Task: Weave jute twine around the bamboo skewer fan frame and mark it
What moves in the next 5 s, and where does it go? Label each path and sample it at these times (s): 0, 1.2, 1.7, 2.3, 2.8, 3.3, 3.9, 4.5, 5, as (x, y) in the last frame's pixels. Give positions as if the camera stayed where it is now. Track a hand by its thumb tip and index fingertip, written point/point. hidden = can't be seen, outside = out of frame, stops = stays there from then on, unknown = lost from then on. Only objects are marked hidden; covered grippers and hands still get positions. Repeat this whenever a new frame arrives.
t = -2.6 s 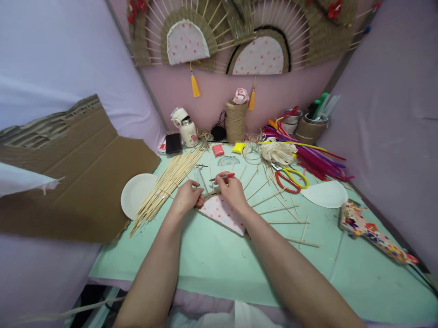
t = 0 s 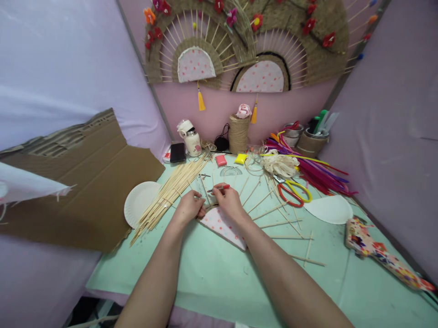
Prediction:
clear plastic ruler: (203, 190) (203, 190) (203, 190) (203, 190) (202, 190) (195, 196) stops
left hand: (205, 199)/(203, 196) (206, 199)/(203, 196) (205, 199)/(204, 196) (205, 198)/(204, 196) (203, 196)/(201, 194) (197, 203)/(193, 200) (199, 205)/(194, 201) stops

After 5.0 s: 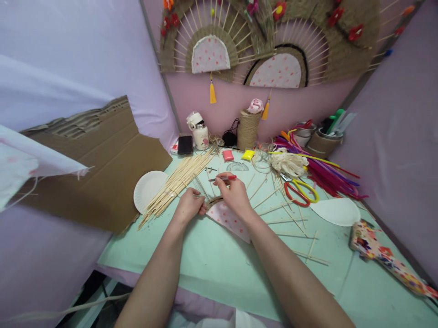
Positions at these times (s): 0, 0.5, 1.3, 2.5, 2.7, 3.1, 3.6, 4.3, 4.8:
right hand: (217, 178)/(215, 179) (212, 179)/(209, 184) (213, 181)/(210, 185) stops

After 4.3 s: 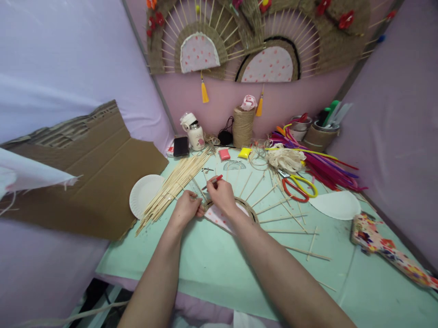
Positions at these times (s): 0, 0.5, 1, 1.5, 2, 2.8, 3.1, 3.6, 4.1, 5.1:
clear plastic ruler: (196, 190) (197, 191) (197, 190) (185, 201) (188, 203) stops
left hand: (202, 199)/(198, 195) (201, 200)/(197, 195) (201, 199)/(197, 195) (190, 201)/(183, 200) (196, 206)/(189, 203) stops
right hand: (209, 182)/(207, 188) (209, 182)/(208, 188) (210, 181)/(207, 186) (211, 179)/(208, 185) (211, 182)/(209, 187) (209, 187)/(208, 191) (208, 184)/(206, 188) (203, 186)/(202, 191) (200, 183)/(199, 189) (202, 188)/(201, 192)

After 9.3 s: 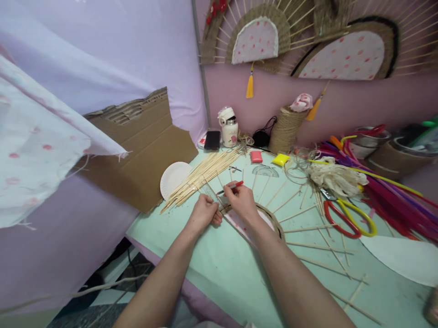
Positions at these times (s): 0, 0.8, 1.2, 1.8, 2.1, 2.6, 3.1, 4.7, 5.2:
red and white pen: (230, 188) (230, 188) (230, 188) (230, 188) (231, 188) (232, 188) (231, 188) (225, 192) (223, 193)
clear plastic ruler: (213, 194) (213, 194) (213, 194) (213, 194) (212, 193) (205, 200) (206, 200) hidden (207, 200)
left hand: (218, 205)/(212, 199) (219, 205)/(213, 199) (219, 205)/(212, 199) (220, 204)/(213, 199) (219, 203)/(211, 199) (212, 206)/(203, 205) (213, 206)/(206, 204) unknown
right hand: (226, 187)/(224, 192) (226, 187)/(223, 192) (226, 187)/(224, 193) (226, 187)/(223, 193) (228, 186)/(225, 191) (228, 187)/(225, 191) (226, 187)/(225, 191) (222, 191)/(219, 195) (218, 192)/(215, 196)

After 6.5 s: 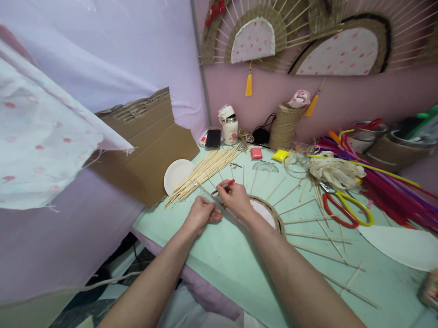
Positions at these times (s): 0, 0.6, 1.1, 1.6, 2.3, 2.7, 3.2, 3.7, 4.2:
red and white pen: (223, 188) (224, 187) (229, 182) (334, 175) (430, 250) (270, 221) (272, 220) (322, 204) (312, 208)
clear plastic ruler: (209, 195) (210, 194) (208, 194) (212, 191) (237, 154) (231, 147) (284, 161) (276, 183) (277, 186)
left hand: (218, 206)/(215, 207) (220, 206)/(214, 205) (218, 202)/(209, 201) (217, 187)/(209, 186) (250, 167)/(241, 163) (250, 164)/(242, 161) (279, 175)/(279, 169) (275, 187)/(270, 183) (268, 192)/(265, 192)
right hand: (219, 187)/(218, 193) (220, 187)/(217, 192) (225, 179)/(222, 183) (321, 166)/(314, 167) (414, 230)/(401, 216) (244, 237)/(257, 217) (252, 236)/(260, 215) (319, 197)/(306, 190) (298, 200)/(294, 198)

